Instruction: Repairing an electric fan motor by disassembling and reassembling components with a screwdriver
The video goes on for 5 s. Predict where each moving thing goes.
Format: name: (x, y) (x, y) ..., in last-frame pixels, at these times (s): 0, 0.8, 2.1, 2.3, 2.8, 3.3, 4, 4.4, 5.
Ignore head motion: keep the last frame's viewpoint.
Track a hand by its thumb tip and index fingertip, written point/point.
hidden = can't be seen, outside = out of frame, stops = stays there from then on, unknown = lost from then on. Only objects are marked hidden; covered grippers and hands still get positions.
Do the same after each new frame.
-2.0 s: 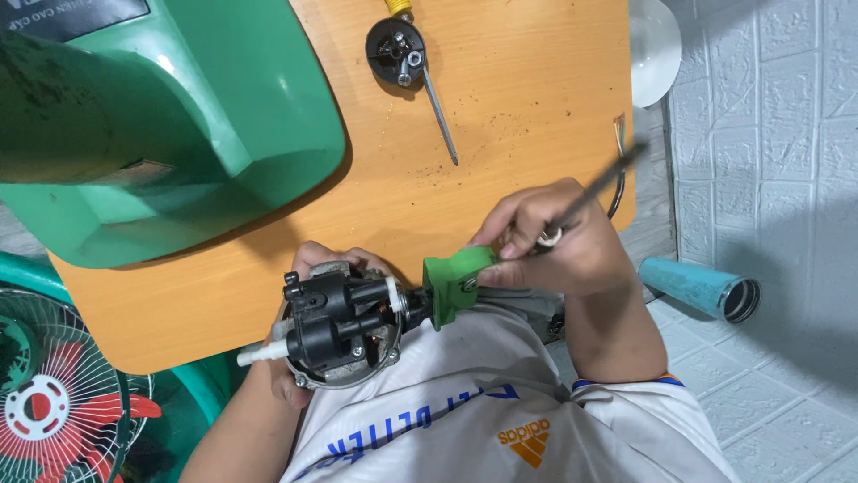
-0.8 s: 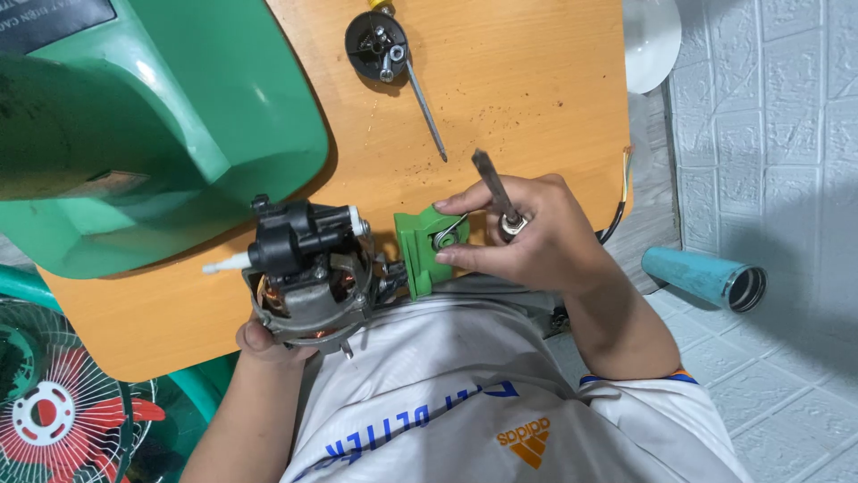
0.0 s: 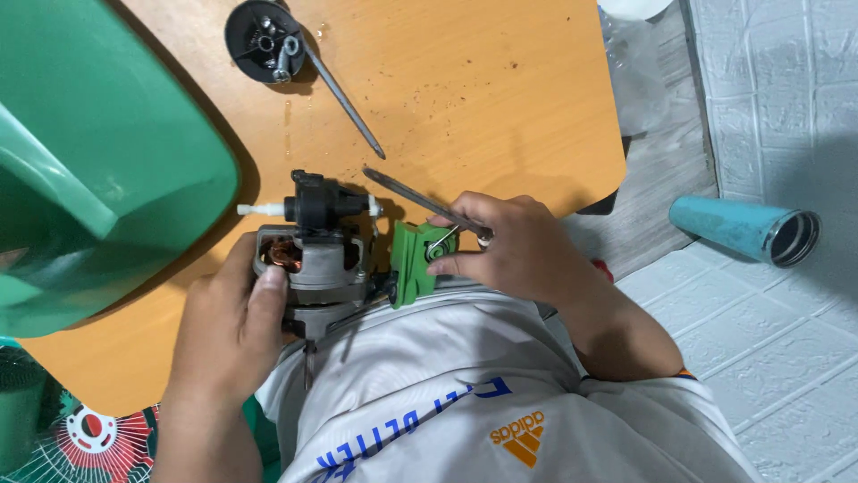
grey fan motor with black gearbox and green bracket: (322, 262) (287, 247) (274, 239) (271, 240) (265, 242) (266, 246) (258, 244) (254, 248) (251, 255)
screwdriver with stars-and-stripes handle: (485, 236) (495, 231) (485, 207) (481, 199) (470, 204) (476, 211) (477, 202) (478, 194) (488, 200)
small metal torsion spring: (437, 248) (436, 223) (408, 234) (404, 232) (407, 237) (411, 245) (403, 257) (405, 257) (409, 250)
left hand: (270, 277)/(275, 245) (432, 244)/(418, 196) (403, 267)/(392, 235) (390, 256)/(389, 235) (393, 256)/(383, 244) (396, 259)/(387, 247) (386, 272)/(369, 271) (397, 287)/(373, 263) (404, 278)/(380, 223)
right hand: (432, 276)/(441, 230) (449, 260)/(442, 198) (432, 217)/(443, 212) (429, 215)/(431, 212) (427, 213)/(428, 232) (435, 224)/(425, 236) (434, 251)/(434, 236) (467, 219)/(421, 212) (443, 229)/(445, 224)

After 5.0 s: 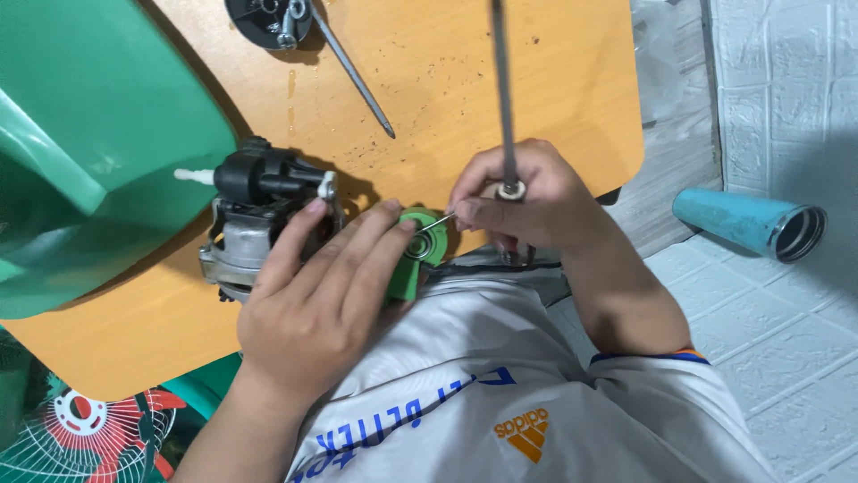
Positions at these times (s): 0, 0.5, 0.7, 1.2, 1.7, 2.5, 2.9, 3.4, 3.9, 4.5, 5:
grey fan motor with black gearbox and green bracket: (263, 239) (291, 240) (275, 231) (285, 238) (337, 229) (329, 248) (327, 250) (326, 254) (321, 252) (349, 228) (352, 252)
screwdriver with stars-and-stripes handle: (511, 190) (518, 213) (497, 221) (542, 183) (573, 66) (613, 57) (619, 47) (642, 30) outside outside (673, 88)
small metal torsion spring: (424, 239) (449, 221) (428, 243) (457, 222) (475, 35) (507, 4) stops
left hand: (422, 269)/(399, 211) (422, 254)/(430, 203) (420, 267)/(409, 204) (414, 264)/(411, 206) (426, 294)/(381, 225) (275, 318)/(229, 254) (269, 306)/(247, 258) (280, 315)/(253, 264) (322, 352)/(241, 225) (381, 291)/(289, 176) (366, 318)/(314, 188)
right hand: (463, 219)/(463, 213) (458, 222)/(470, 223) (439, 222)/(454, 223) (493, 189)/(493, 191) (520, 58)/(499, 20) (588, 36)/outside (596, 29)/outside (641, 23)/outside (635, 32)/outside (694, 40)/outside (665, 164)/(803, 55)

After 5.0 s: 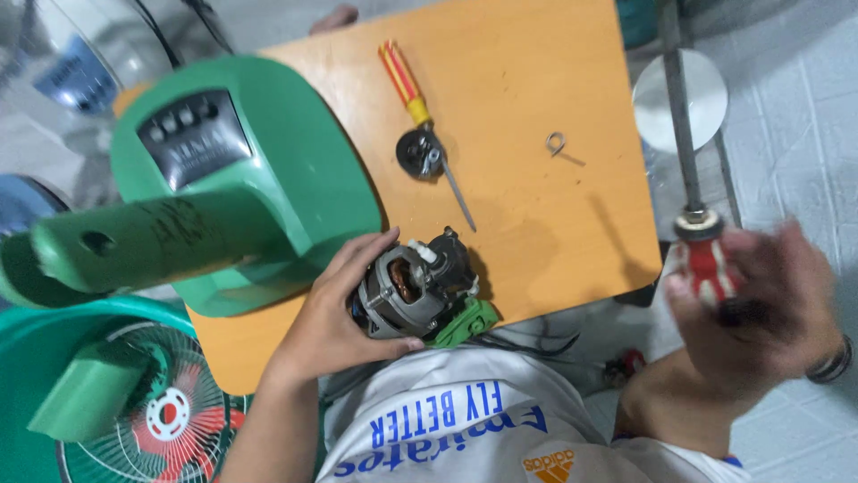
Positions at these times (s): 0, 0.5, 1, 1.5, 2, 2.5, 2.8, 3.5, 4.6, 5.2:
screwdriver with stars-and-stripes handle: (696, 220) (727, 270) (555, 175) (532, 179) (529, 173) (536, 175) (535, 171) (536, 176) (546, 195) (570, 213)
right hand: (680, 273)/(795, 229) (802, 235)/(772, 266) (669, 92)/(682, 29) (655, 85)/(667, 30) (646, 72)/(653, 26) (660, 74)/(672, 27) (652, 65)/(654, 21) (652, 70)/(664, 26) (718, 112)/(705, 2) (693, 187)/(691, 113)

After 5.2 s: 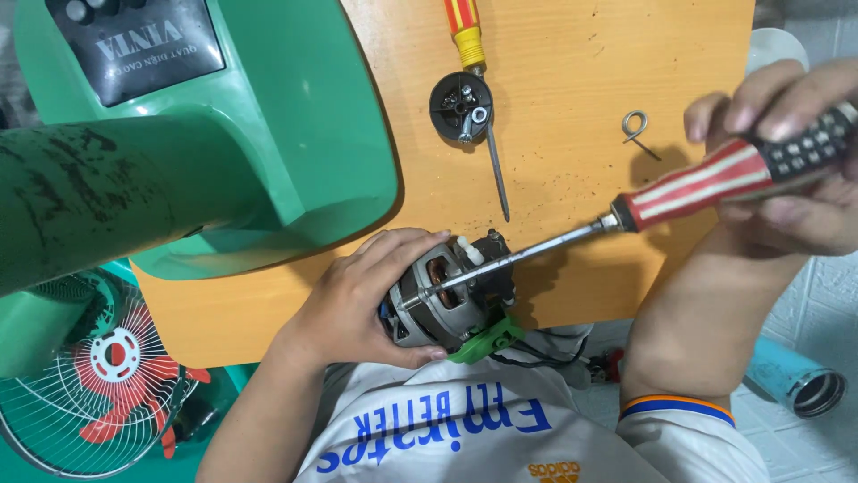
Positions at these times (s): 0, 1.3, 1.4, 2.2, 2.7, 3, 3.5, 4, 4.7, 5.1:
screwdriver with stars-and-stripes handle: (614, 219) (631, 218) (626, 212) (604, 195) (598, 183) (615, 207) (609, 185) (613, 184) (618, 199) (596, 190)
left hand: (438, 356)/(441, 237) (442, 365)/(440, 239) (442, 367)/(443, 240) (411, 308)/(438, 240) (408, 306)/(433, 237) (407, 306)/(435, 236) (408, 304)/(434, 237) (406, 340)/(434, 227) (424, 353)/(438, 230) (420, 349)/(431, 232)
right hand: (752, 204)/(772, 126) (773, 197)/(772, 114) (787, 166)/(763, 101) (807, 126)/(798, 61) (753, 116)/(801, 42) (798, 126)/(799, 104) (780, 130)/(811, 57) (713, 157)/(811, 44) (763, 152)/(810, 107) (774, 117)/(791, 71)

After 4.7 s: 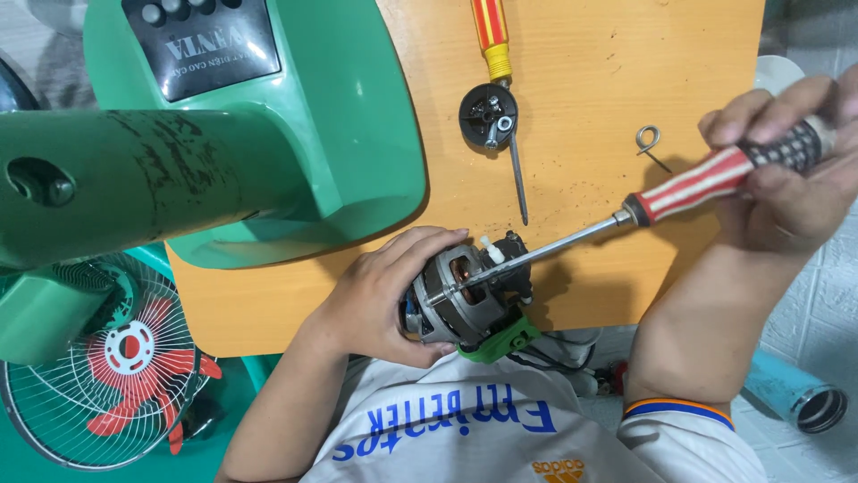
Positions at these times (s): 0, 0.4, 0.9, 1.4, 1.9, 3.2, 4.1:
screwdriver with stars-and-stripes handle: (627, 215) (608, 204) (603, 194) (604, 194) (604, 196) (610, 197) (619, 208)
left hand: (443, 352)/(461, 236) (440, 348)/(455, 237) (441, 352)/(461, 243) (440, 352)/(460, 244) (443, 349)/(448, 254) (438, 353)/(452, 276) (441, 350)/(459, 278)
right hand: (762, 176)/(803, 136) (771, 143)/(786, 104) (749, 118)/(758, 76) (742, 129)/(786, 52) (769, 108)/(736, 66) (744, 143)/(797, 72) (813, 151)/(794, 99)

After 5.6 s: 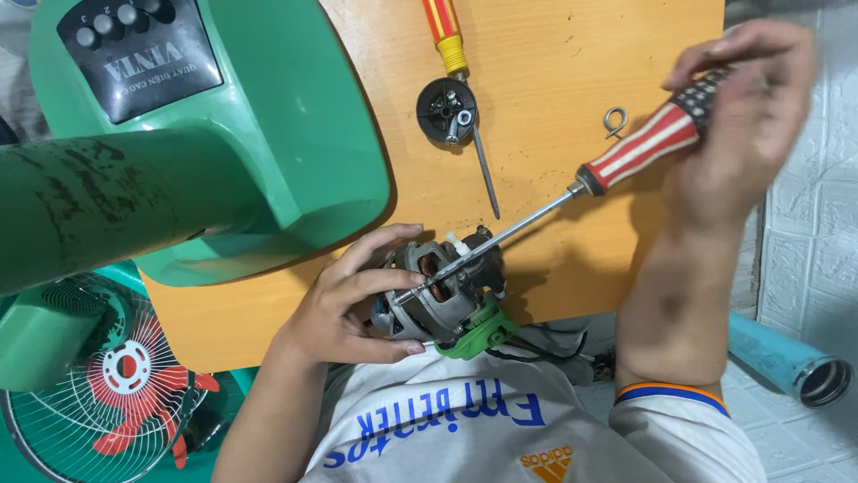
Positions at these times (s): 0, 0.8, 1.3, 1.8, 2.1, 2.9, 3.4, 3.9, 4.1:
screwdriver with stars-and-stripes handle: (581, 186) (575, 178) (582, 181) (588, 185) (581, 179) (586, 184) (574, 170) (576, 173) (575, 176)
right hand: (738, 68)/(732, 48) (689, 120)/(760, 20) (686, 139)/(811, 24) (744, 119)/(804, 33) (699, 96)/(747, 45) (727, 128)/(826, 40) (684, 108)/(760, 30) (667, 125)/(753, 28) (689, 68)/(718, 30)

